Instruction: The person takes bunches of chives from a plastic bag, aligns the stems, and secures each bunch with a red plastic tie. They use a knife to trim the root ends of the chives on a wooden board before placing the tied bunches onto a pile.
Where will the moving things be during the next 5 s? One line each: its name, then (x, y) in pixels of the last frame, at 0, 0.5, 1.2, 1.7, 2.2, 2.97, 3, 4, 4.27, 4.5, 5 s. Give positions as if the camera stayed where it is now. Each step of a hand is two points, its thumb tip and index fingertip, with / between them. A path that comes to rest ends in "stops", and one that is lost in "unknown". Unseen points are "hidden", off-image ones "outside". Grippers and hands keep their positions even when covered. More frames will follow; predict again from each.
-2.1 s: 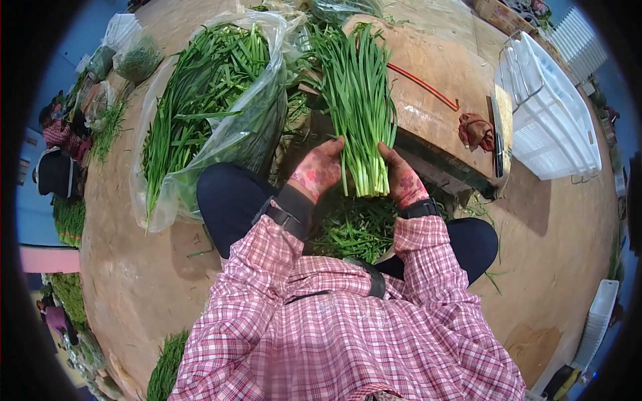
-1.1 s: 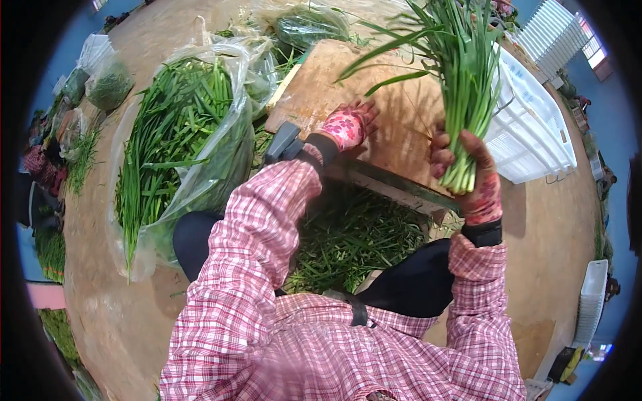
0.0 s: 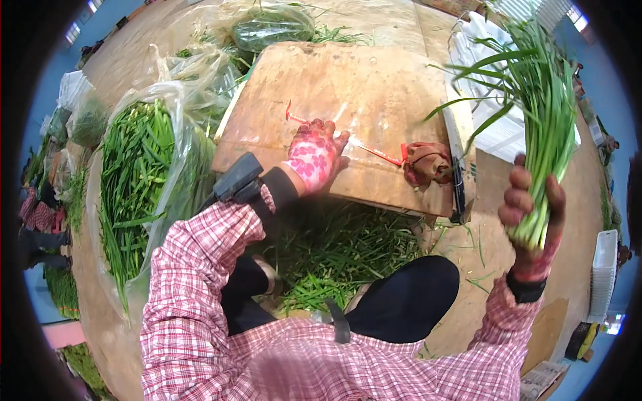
bunch of green chives: (542, 125) (355, 16) (284, 115) (296, 116) (301, 101) (296, 118) (295, 115) (305, 115) (309, 120) (209, 118) (209, 118)
red plastic tie: (348, 141) (332, 139) (271, 127) (271, 127) (271, 127) (271, 127) (271, 127) (271, 127) (271, 127) (271, 127) hidden
single chive leaf: hidden hidden hidden hidden hidden hidden hidden (338, 134) (386, 80) (320, 289) hidden
left hand: (344, 156)/(343, 132) (320, 158)/(317, 140) (296, 131)/(299, 122) (309, 114)/(295, 104) (348, 152)/(311, 104) (304, 129)/(297, 120) (310, 131)/(301, 123) (341, 159)/(323, 134) (339, 157)/(321, 134) (284, 124)/(277, 122) (253, 132)/(254, 122)
right hand: (554, 177)/(517, 152) (378, 19)/(350, 23) (330, 152)/(341, 162) (350, 153)/(351, 158) (322, 115)/(315, 102) (324, 147)/(333, 146) (323, 147)/(332, 148) (340, 132)/(345, 127) (398, 114)/(386, 107) (372, 185)/(371, 176) (344, 142)/(347, 134)

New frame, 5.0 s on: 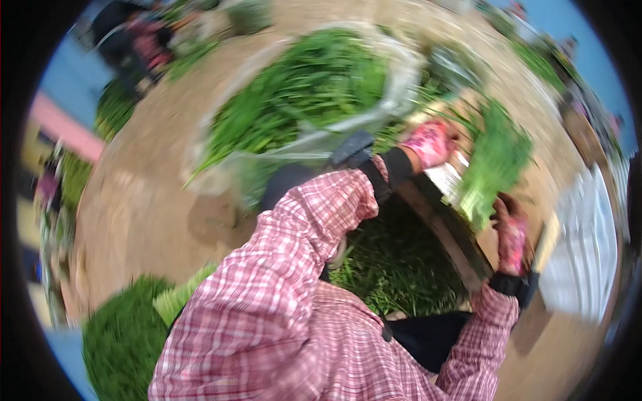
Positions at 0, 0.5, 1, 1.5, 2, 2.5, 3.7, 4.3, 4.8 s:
bunch of green chives: hidden hidden hidden (268, 130) (256, 132) (214, 128) (201, 104) (216, 83) (246, 65)
large clear plastic bag of chives: (306, 110) (306, 110) (289, 132) (280, 128) stops
left hand: (447, 144)/(448, 137) (221, 196)/(213, 180) (213, 215)/(212, 201) (179, 210)/(178, 200) (179, 212)/(176, 204) (188, 181)/(183, 168) (214, 124)/(202, 107) (213, 119)/(188, 101) (277, 155)/(246, 122)
right hand: (493, 198)/(493, 194) (236, 126)/(229, 122) (143, 93)/(137, 83) (234, 158)/(236, 153) (220, 156)/(213, 150) (219, 133)/(200, 115) (201, 109)/(196, 83) (211, 83)/(207, 57) (241, 20)/(252, 2)

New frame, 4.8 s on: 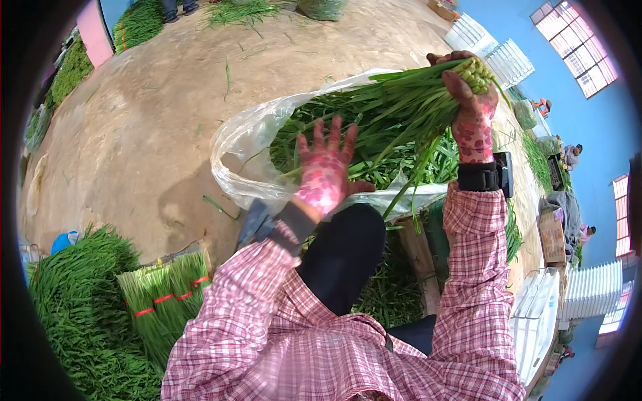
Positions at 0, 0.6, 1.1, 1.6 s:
bunch of green chives: (416, 102) (576, 135) (478, 277) (477, 243)
left hand: (357, 182)/(341, 132) (408, 188)/(416, 155) (470, 240)/(498, 266) (478, 268)/(486, 250)

